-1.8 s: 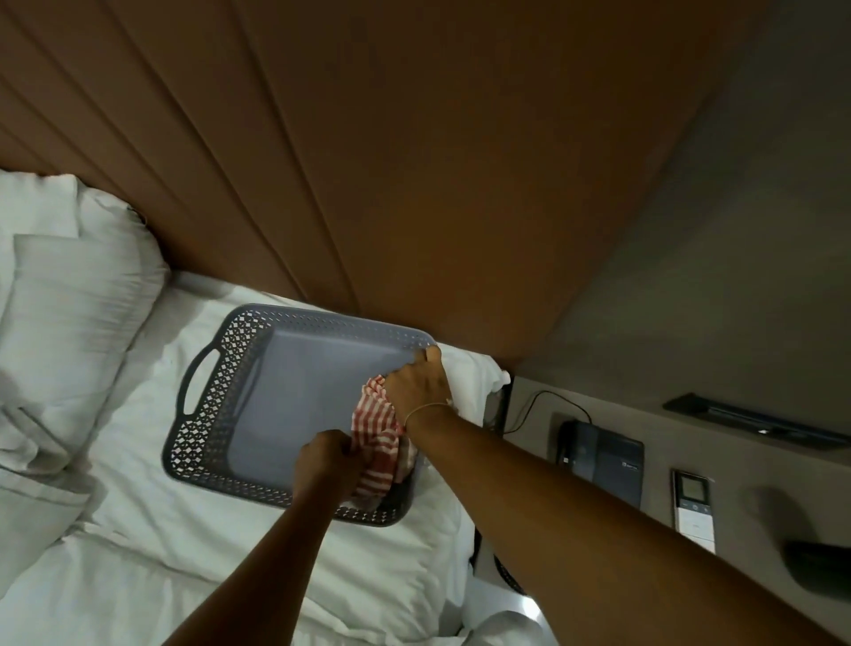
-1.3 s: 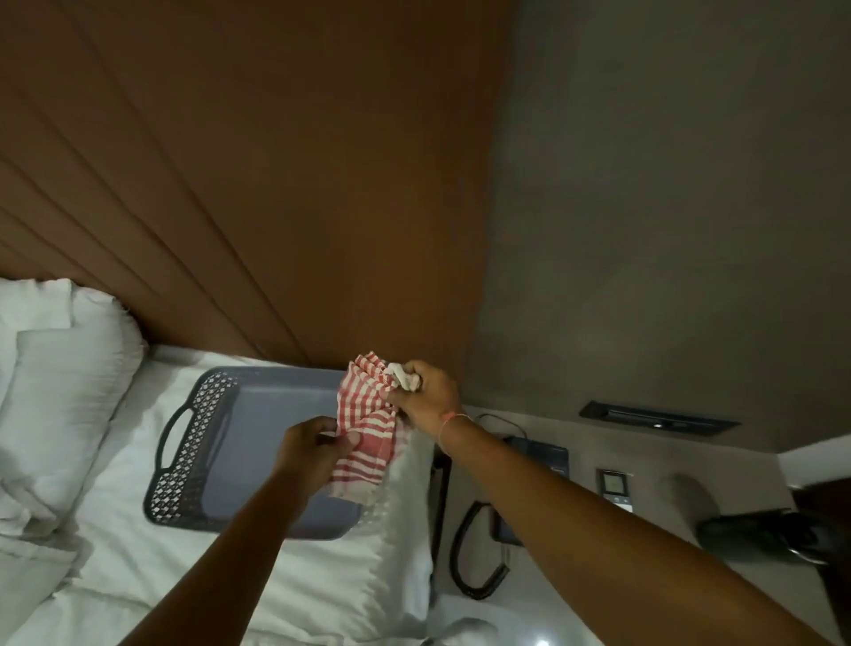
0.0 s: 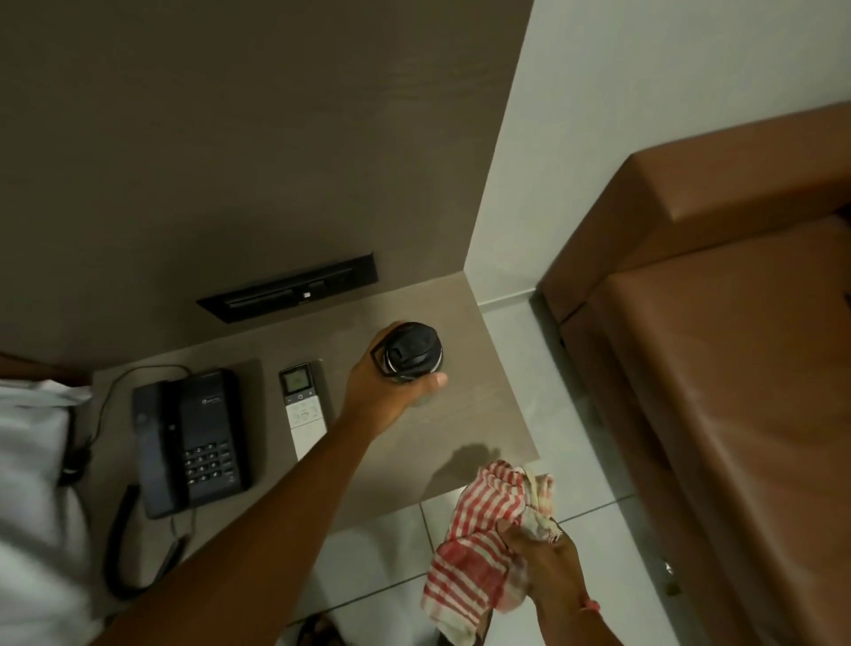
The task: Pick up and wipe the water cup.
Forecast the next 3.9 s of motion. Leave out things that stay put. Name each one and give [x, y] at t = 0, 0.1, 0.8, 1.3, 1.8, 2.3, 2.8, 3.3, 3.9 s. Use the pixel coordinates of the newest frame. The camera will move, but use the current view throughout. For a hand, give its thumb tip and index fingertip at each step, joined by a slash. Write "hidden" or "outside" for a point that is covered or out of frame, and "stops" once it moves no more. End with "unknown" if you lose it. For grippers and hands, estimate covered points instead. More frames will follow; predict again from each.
red and white checked rag: [485, 543] [488, 540] hidden hidden hidden hidden hidden hidden outside
green water bottle with black lid: [407, 360] [409, 356] [310, 584] outside hidden hidden hidden hidden hidden

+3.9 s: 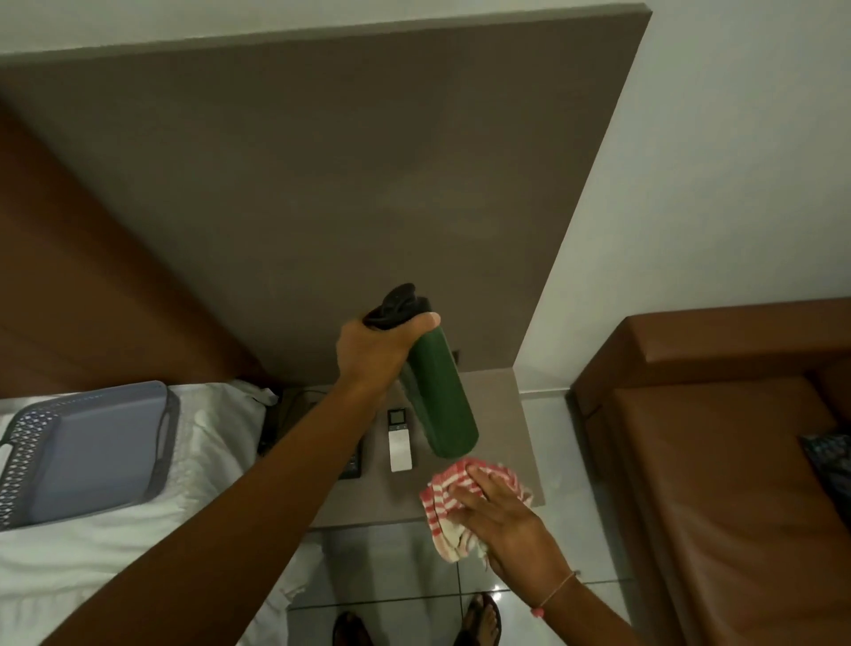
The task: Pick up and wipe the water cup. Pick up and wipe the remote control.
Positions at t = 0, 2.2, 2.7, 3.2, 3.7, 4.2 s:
red and white checked rag: [463, 503] [467, 509] [451, 445] [374, 347] [337, 505] [308, 401]
green water bottle with black lid: [429, 376] [468, 418] stops
white remote control: [399, 440] [387, 443] [369, 443] [370, 434] [325, 403] [322, 401]
left hand: [435, 314]/[408, 316] [402, 450]/[398, 436] [339, 422]/[388, 432] [341, 409]/[399, 415] [297, 394]/[365, 410] [311, 393]/[360, 396]
right hand: [471, 556]/[449, 519] [487, 485]/[487, 478] [479, 425]/[463, 404] [397, 375]/[388, 322] [349, 583]/[302, 521] [327, 472]/[297, 426]

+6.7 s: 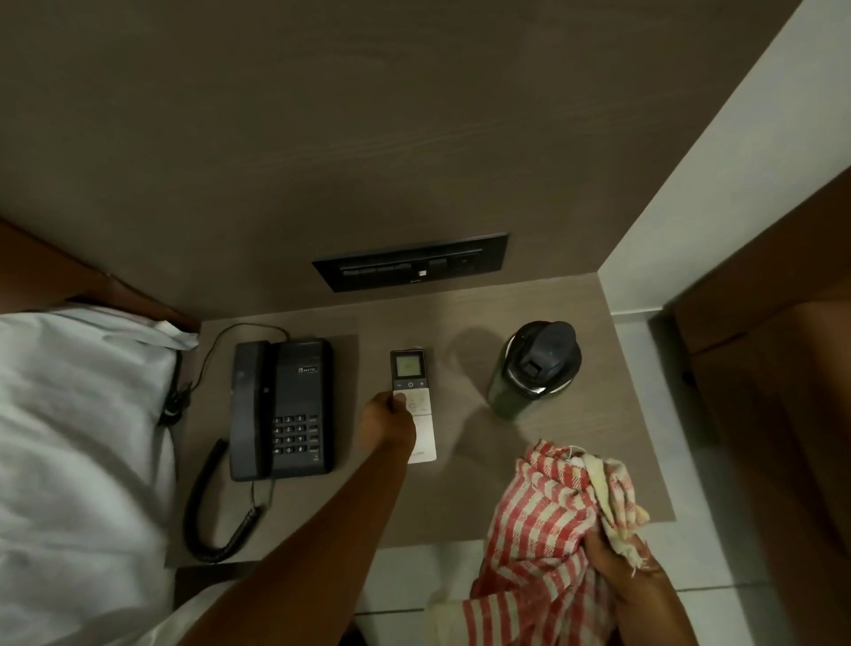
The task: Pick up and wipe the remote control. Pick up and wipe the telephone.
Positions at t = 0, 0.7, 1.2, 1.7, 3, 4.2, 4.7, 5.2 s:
red and white checked rag: hidden hidden [294, 448] [240, 352] [264, 468] [253, 412] [257, 380] [284, 361]

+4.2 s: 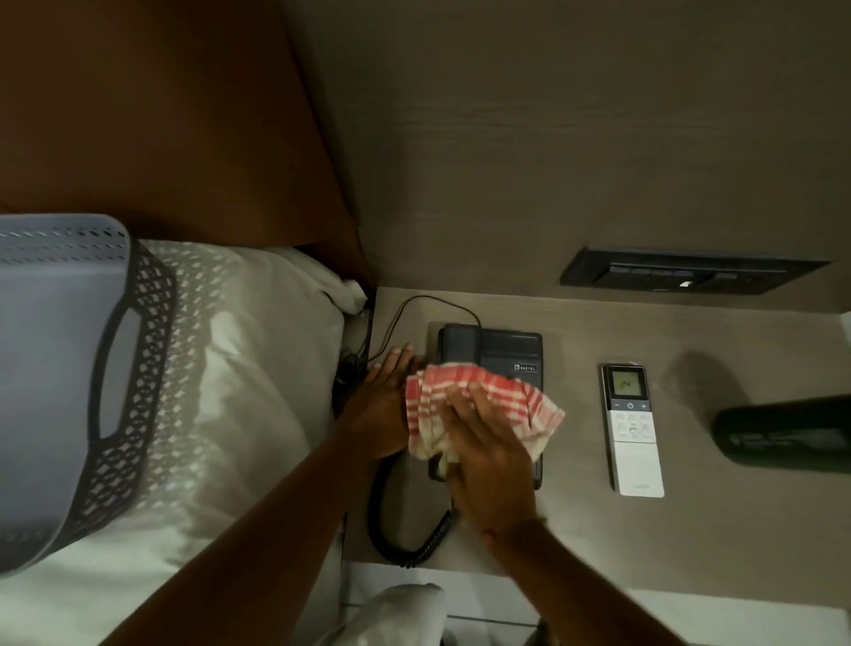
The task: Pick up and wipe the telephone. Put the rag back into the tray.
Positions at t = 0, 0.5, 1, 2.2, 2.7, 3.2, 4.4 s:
red and white checked rag: [476, 406] [478, 370] [564, 362] [520, 376] [530, 471] [534, 405] [34, 478]
left hand: [438, 422]/[424, 359] [437, 412]/[430, 357] [437, 404]/[418, 352] [436, 406]/[417, 352] [434, 404]/[415, 352] [434, 403]/[416, 352] outside/[127, 502]
right hand: [444, 460]/[449, 410] [460, 417]/[448, 369] [602, 385]/[590, 331] [510, 408]/[507, 350] [563, 453]/[556, 408] [516, 489]/[502, 427] [26, 448]/[39, 405]

